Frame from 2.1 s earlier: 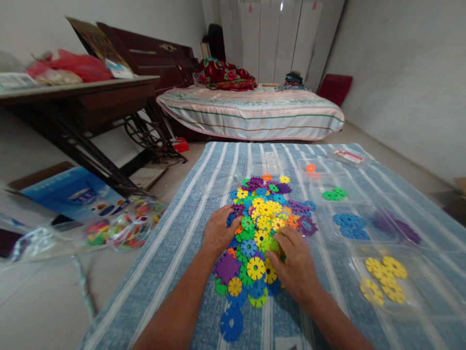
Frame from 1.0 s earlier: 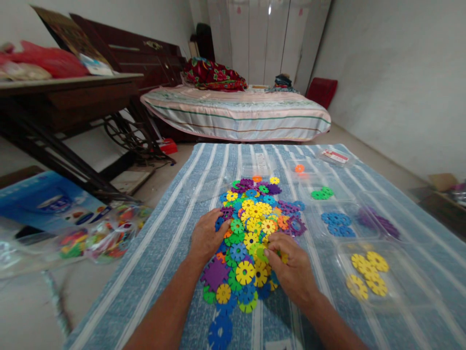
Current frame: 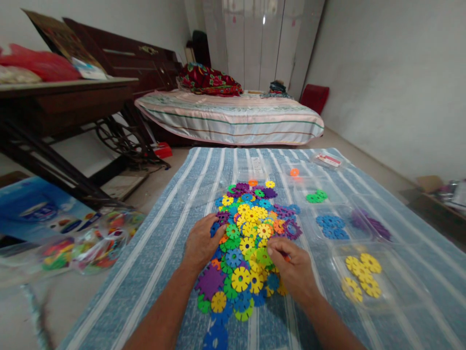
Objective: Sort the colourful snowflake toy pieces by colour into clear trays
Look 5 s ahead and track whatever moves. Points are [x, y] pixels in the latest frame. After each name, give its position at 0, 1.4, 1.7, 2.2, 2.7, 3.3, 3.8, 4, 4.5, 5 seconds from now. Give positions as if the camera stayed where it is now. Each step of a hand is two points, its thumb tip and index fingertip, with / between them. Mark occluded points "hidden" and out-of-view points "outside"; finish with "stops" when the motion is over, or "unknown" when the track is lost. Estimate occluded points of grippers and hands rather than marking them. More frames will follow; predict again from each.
lime green snowflake piece: [264, 256] [267, 252] [269, 252] [269, 253] [278, 247] [279, 247] [284, 243] stops
clear plastic tray: hidden hidden hidden [199, 201] [199, 201] [199, 201] [199, 201] [196, 201] [190, 206] [180, 225]
purple square piece: [210, 282] [210, 282] [210, 282] [210, 282] [210, 282] [240, 268] [254, 262] stops
left hand: [225, 226]/[222, 220] [216, 223]/[217, 216] [199, 216]/[198, 210] [244, 232]/[233, 219] [255, 237]/[244, 216] [261, 308]/[252, 255] [248, 248]/[245, 222] [190, 208]/[192, 194] [183, 216]/[192, 203] [183, 232]/[179, 239]
right hand: [272, 250]/[269, 257] [274, 248]/[270, 250] [275, 248]/[271, 251] [276, 249]/[272, 249] [283, 244]/[281, 245] [285, 242]/[284, 243] [290, 238]/[289, 238] [289, 240]/[287, 240] stops

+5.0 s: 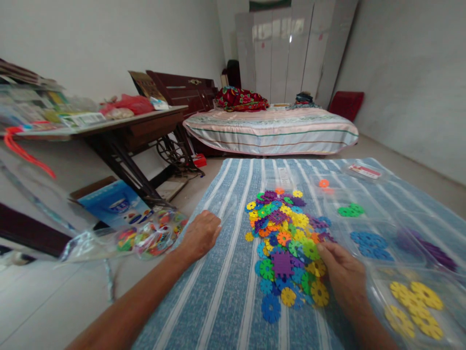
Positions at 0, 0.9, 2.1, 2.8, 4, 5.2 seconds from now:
lime green snowflake piece: [311, 250] [300, 270] [233, 223] stops
clear plastic tray: [220, 222] [222, 233] stops
purple square piece: [282, 263] [282, 263] [282, 263] [282, 263] [407, 233] hidden
left hand: [222, 227]/[219, 233] [299, 282]/[300, 282] [228, 216]/[227, 216] [287, 281]/[289, 255] [272, 254]/[275, 243] [266, 248]/[265, 241]
right hand: [318, 246]/[316, 248] [306, 261]/[303, 268] [327, 244]/[321, 250] [322, 246]/[316, 249] [395, 238]/[392, 236] [344, 249]/[352, 237]

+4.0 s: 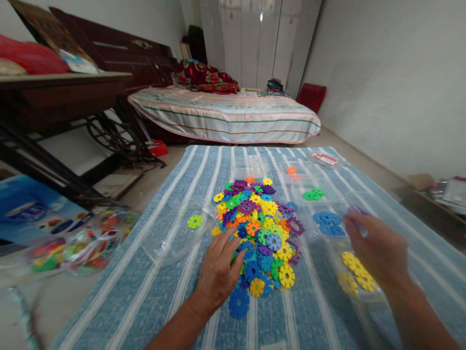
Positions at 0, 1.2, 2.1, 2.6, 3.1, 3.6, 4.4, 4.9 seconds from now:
lime green snowflake piece: hidden hidden [277, 235] [255, 261] [194, 221] stops
left hand: [240, 252]/[242, 240] [233, 246]/[233, 238] [233, 246]/[233, 240] [250, 261]/[254, 264] [189, 217]/[192, 217] [204, 216]/[204, 214] [236, 251]/[238, 254] [235, 250]/[238, 252]
right hand: [349, 220]/[346, 218] [308, 236]/[314, 223] [279, 234]/[279, 238] [264, 255]/[261, 259] [288, 243]/[283, 241] [285, 246]/[279, 242] [287, 241]/[284, 248] [269, 241]/[269, 233]

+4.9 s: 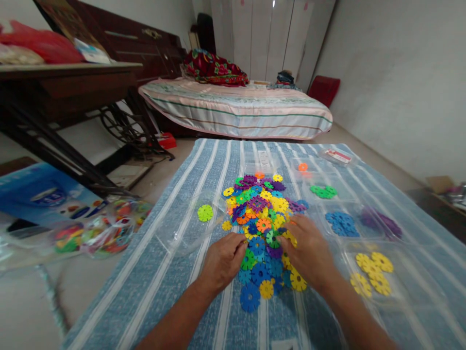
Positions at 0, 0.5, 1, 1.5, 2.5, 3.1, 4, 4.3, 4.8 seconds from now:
purple snowflake piece: [275, 250] [275, 250] [275, 250] [281, 259] hidden hidden hidden hidden hidden
right hand: [280, 237]/[280, 229] [282, 236]/[282, 244] [285, 234]/[285, 226] [284, 252]/[285, 257] [311, 240]/[310, 238] [311, 241]/[311, 243] [344, 221]/[347, 218] [308, 229]/[305, 225] [307, 231]/[307, 229]

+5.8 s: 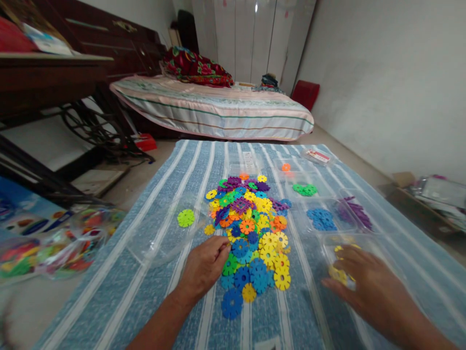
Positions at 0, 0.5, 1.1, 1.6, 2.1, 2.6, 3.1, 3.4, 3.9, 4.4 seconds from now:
yellow snowflake piece: [282, 279] [282, 279] [279, 271] [328, 257] hidden hidden hidden hidden hidden hidden
yellow snowflake piece: hidden hidden hidden [270, 245] [271, 245] [269, 246] [334, 254] hidden hidden hidden
right hand: [327, 277]/[332, 267] [330, 286]/[331, 277] [285, 278]/[276, 266] [338, 268]/[331, 259] [279, 253]/[275, 240] [277, 244]/[269, 236] [340, 248]/[336, 245] [278, 263]/[272, 251] [280, 265]/[276, 271] [293, 282]/[292, 268]

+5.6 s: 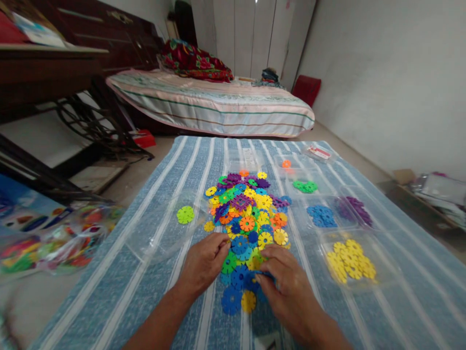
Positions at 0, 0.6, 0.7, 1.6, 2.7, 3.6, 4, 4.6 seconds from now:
small blue snowflake piece: [254, 279] [382, 207] [382, 207] [384, 232] stops
small yellow snowflake piece: hidden hidden hidden [261, 267] [355, 212] [371, 229] stops
small yellow snowflake piece: [248, 301] [248, 301] [248, 301] [248, 301] [248, 301] [248, 305] [338, 217] [359, 215]
right hand: [262, 274]/[257, 276] [383, 202]/[384, 204] [383, 202]/[385, 205] [270, 269]/[264, 263] [364, 214]/[364, 214] [253, 304]/[248, 304] [345, 220]/[345, 220] [245, 261]/[242, 248]

